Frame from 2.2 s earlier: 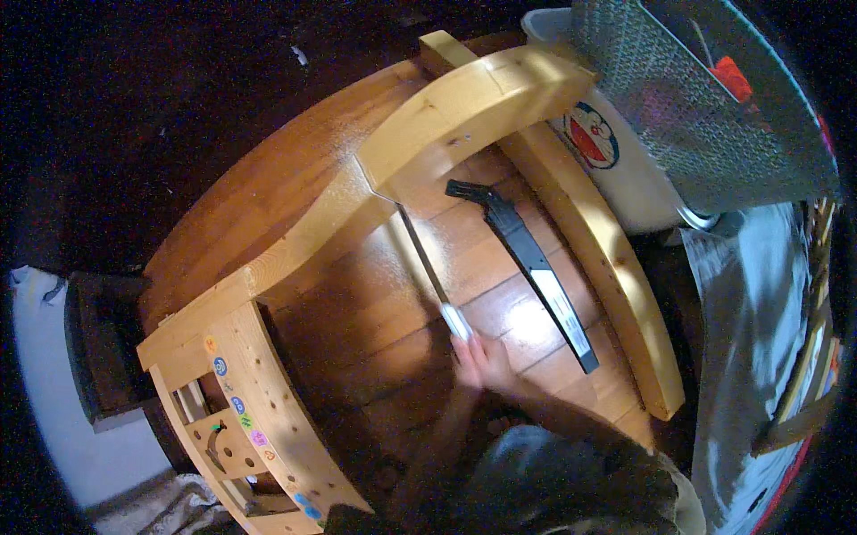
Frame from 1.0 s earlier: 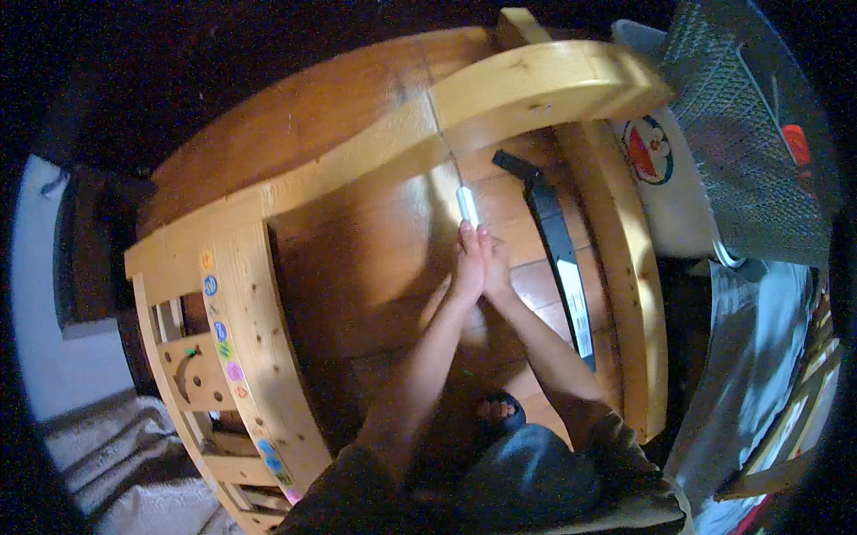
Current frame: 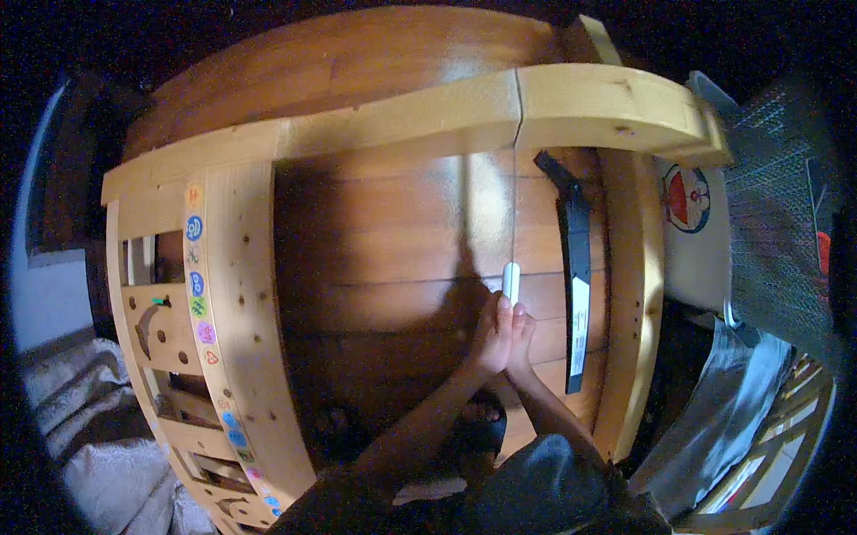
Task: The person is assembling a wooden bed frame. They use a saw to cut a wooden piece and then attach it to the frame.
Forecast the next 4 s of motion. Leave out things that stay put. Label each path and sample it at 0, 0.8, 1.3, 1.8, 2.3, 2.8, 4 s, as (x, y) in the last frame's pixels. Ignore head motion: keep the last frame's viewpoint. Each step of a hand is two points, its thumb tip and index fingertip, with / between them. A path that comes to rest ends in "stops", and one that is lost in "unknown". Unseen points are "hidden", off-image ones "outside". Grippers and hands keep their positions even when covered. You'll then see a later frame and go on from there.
pruning saw with red and white handle: (513, 254) (491, 188) (472, 284) (492, 196) (498, 159) (491, 258) (497, 238)
left hand: (505, 295)/(516, 302) (495, 238)/(503, 248) (480, 344)/(481, 329) (489, 246)/(492, 243) (486, 210)/(498, 224) (478, 310)/(490, 315) (496, 292)/(491, 283)
right hand: (508, 302)/(509, 297) (510, 248)/(489, 254) (495, 346)/(480, 337) (503, 255)/(490, 253) (506, 224)/(489, 230) (503, 314)/(485, 318) (508, 295)/(486, 298)

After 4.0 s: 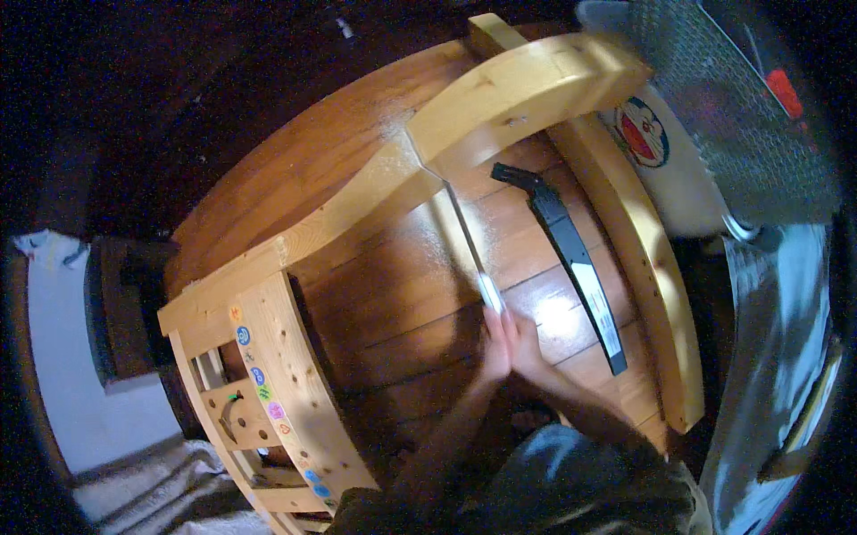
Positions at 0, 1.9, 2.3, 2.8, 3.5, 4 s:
pruning saw with red and white handle: (478, 263) (460, 200) (485, 283) (483, 285) (485, 264) (445, 201)
left hand: (495, 310)/(492, 303) (480, 255)/(501, 265) (511, 328)/(515, 329) (500, 331)/(513, 328) (490, 319)/(504, 317) (458, 250)/(476, 252)
right hand: (503, 310)/(490, 318) (487, 252)/(483, 276) (510, 329)/(502, 332) (511, 332)/(502, 330) (502, 317)/(492, 325) (474, 248)/(468, 257)

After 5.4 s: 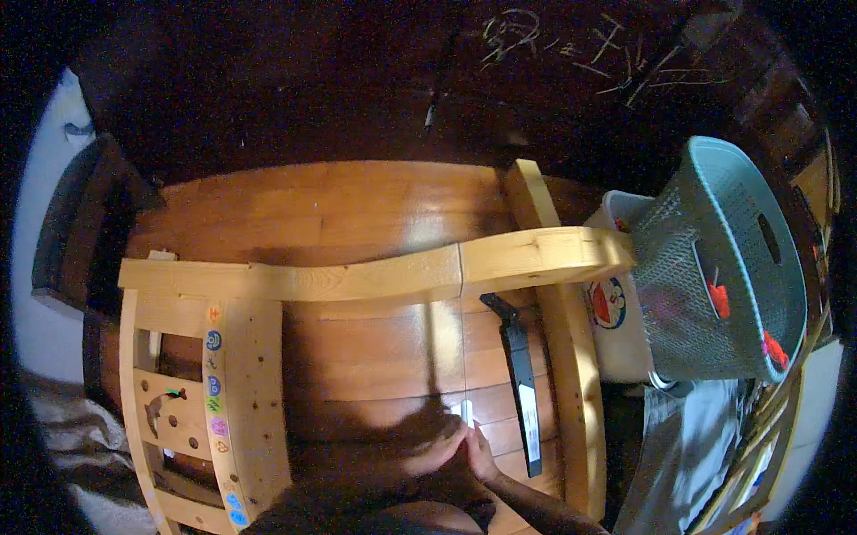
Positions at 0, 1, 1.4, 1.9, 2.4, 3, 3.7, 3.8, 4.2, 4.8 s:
pruning saw with red and white handle: (465, 385) (443, 390) (445, 303) (453, 379) (451, 404) (459, 393) (444, 417) (443, 414) (451, 414) (451, 414)
curved wooden end piece: (546, 255) (546, 255) (546, 255) (546, 255) (546, 255) (546, 255) (546, 255) (546, 255) (541, 269) (509, 213)
left hand: (465, 423)/(473, 425) (444, 422)/(459, 431) (443, 332)/(461, 342) (446, 406)/(461, 414) (446, 434)/(462, 442) (459, 436)/(475, 431) (395, 334)/(364, 301) (406, 305)/(387, 257) (402, 292)/(395, 244) (401, 291)/(387, 245)
right hand: (470, 430)/(463, 425) (450, 431)/(446, 427) (454, 342)/(450, 346) (458, 410)/(450, 410) (457, 439)/(452, 436) (465, 440)/(466, 435) (461, 475)/(481, 467) (462, 471)/(482, 462) (517, 300)/(525, 261) (501, 223)/(511, 199)

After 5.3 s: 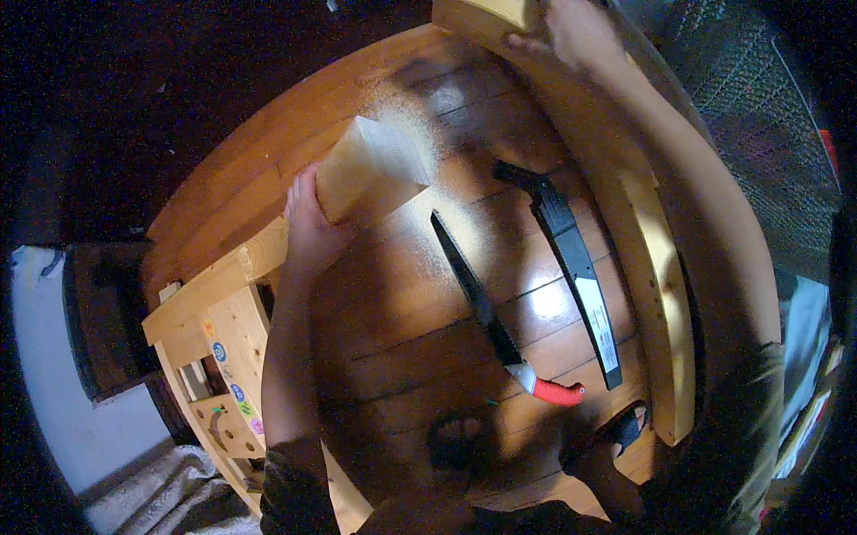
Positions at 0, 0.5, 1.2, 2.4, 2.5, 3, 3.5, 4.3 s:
curved wooden end piece: (529, 24) (631, 258) (618, 310) (608, 304) (629, 312) (603, 331) (620, 345) (652, 319)
wooden bed frame panel with round colorful stickers: (244, 385) (245, 400) (247, 401) (251, 409) stops
left hand: (358, 217)/(320, 169) (356, 220)/(318, 173) (381, 203)/(316, 144) (418, 224)/(383, 193) (538, 278)/(541, 236) (502, 256)/(484, 214) (374, 162)/(331, 129) (413, 180)/(397, 142)
right hand: (512, 37)/outside (645, 273)/(682, 209) (625, 354)/(668, 301) (636, 331)/(668, 287) (631, 331)/(659, 282) (615, 341)/(637, 296) (650, 390)/(685, 332) (659, 358)/(692, 302)

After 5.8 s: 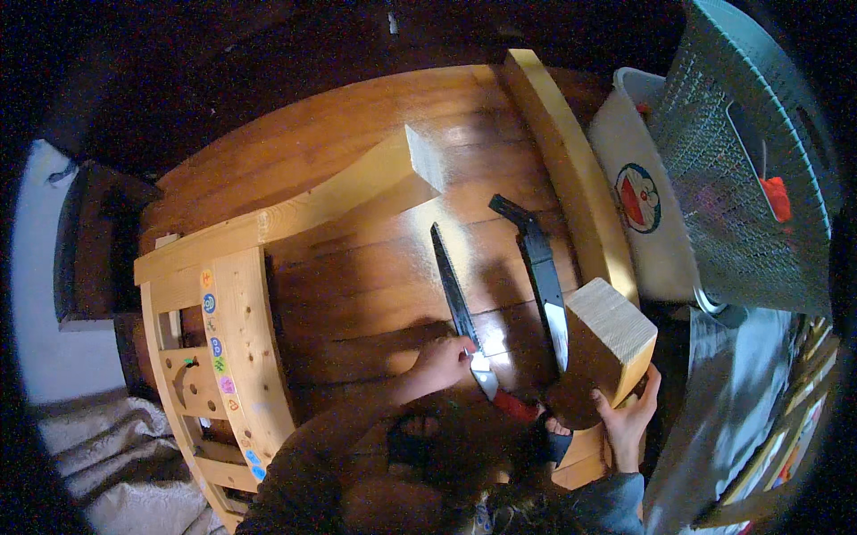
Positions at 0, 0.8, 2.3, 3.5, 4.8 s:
pruning saw with red and white handle: (466, 334) (466, 334) (475, 344) outside outside
curved wooden end piece: (603, 358) (562, 380) (377, 343) outside outside
left hand: (469, 357)/(471, 350) (543, 408)/(556, 349) (376, 367)/(350, 323) outside outside
right hand: (597, 392)/(645, 361) (596, 387)/(607, 358) (521, 408)/(525, 393) outside outside

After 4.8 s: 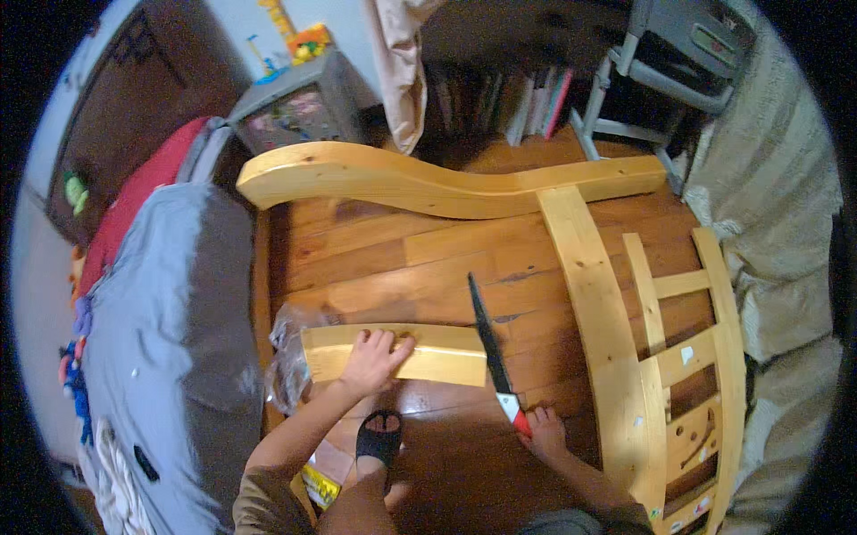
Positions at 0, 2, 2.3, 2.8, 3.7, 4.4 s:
pruning saw with red and white handle: (499, 374) (488, 331) stops
curved wooden end piece: (395, 356) (382, 291) (382, 291) (382, 291) (355, 291) (347, 212)
wooden bed frame panel with torn stickers: (636, 388) (648, 358) (647, 342) (624, 292) stops
left hand: (394, 367)/(409, 340) (353, 189)/(361, 146) (361, 191)/(365, 155) (382, 245)/(379, 222) (372, 304)/(388, 296) (354, 227)/(362, 214)
right hand: (524, 433)/(531, 415) (462, 182)/(470, 183) (467, 190)/(473, 189) (466, 279)/(470, 262) (410, 305)/(413, 258) (404, 229)/(404, 180)

